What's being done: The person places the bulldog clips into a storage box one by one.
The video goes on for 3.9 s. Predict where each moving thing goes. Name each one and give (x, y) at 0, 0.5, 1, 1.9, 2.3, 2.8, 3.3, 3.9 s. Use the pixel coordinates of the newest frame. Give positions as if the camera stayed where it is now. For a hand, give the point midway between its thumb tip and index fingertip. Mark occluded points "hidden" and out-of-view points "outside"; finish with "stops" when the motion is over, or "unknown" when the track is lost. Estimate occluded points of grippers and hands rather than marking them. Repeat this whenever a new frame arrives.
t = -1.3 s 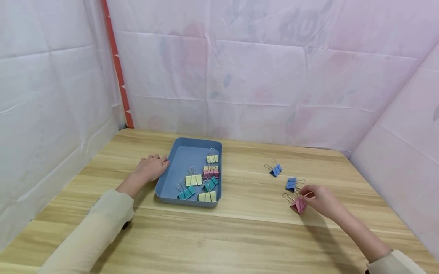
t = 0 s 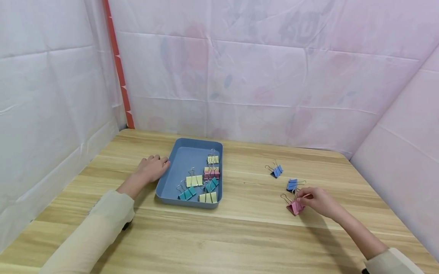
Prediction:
pink binder clip: (296, 207) (291, 203) (288, 201) (287, 201) (286, 201) (282, 199) (274, 195) (273, 194)
right hand: (307, 203) (303, 200) (299, 198) (298, 198) (297, 197) (294, 195) (285, 190) (284, 190)

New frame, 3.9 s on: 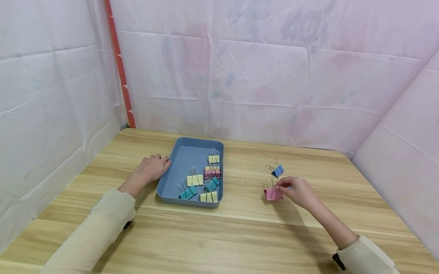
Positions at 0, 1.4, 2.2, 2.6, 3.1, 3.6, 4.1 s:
pink binder clip: (274, 194) (261, 184) (251, 180) (247, 178) (241, 174) (233, 173) (221, 170)
right hand: (284, 190) (274, 180) (261, 176) (257, 174) (250, 170) (241, 168) (229, 167)

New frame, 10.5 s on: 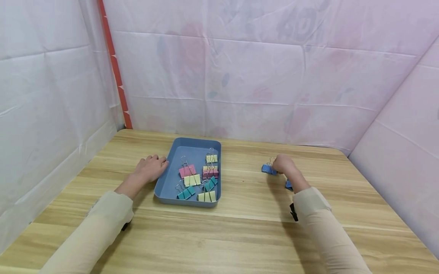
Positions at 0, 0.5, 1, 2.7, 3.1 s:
blue binder clip: (270, 170) (269, 169) (268, 169) (257, 163) (253, 162)

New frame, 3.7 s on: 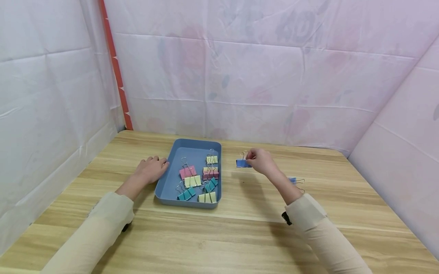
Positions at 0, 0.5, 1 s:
blue binder clip: (244, 163) (232, 160) (219, 160)
right hand: (255, 162) (243, 158) (230, 158)

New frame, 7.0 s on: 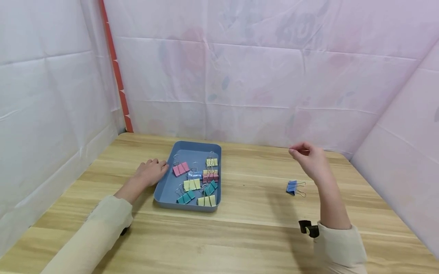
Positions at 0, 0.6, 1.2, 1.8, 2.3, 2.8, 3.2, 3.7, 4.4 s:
blue binder clip: (292, 187) (292, 187) (292, 187) (295, 191) (298, 193) (300, 193) (302, 193) (303, 188) (301, 182)
right hand: (300, 150) (312, 174) (311, 188) (306, 187) (308, 197) (312, 198) (313, 197) (315, 192) (313, 184)

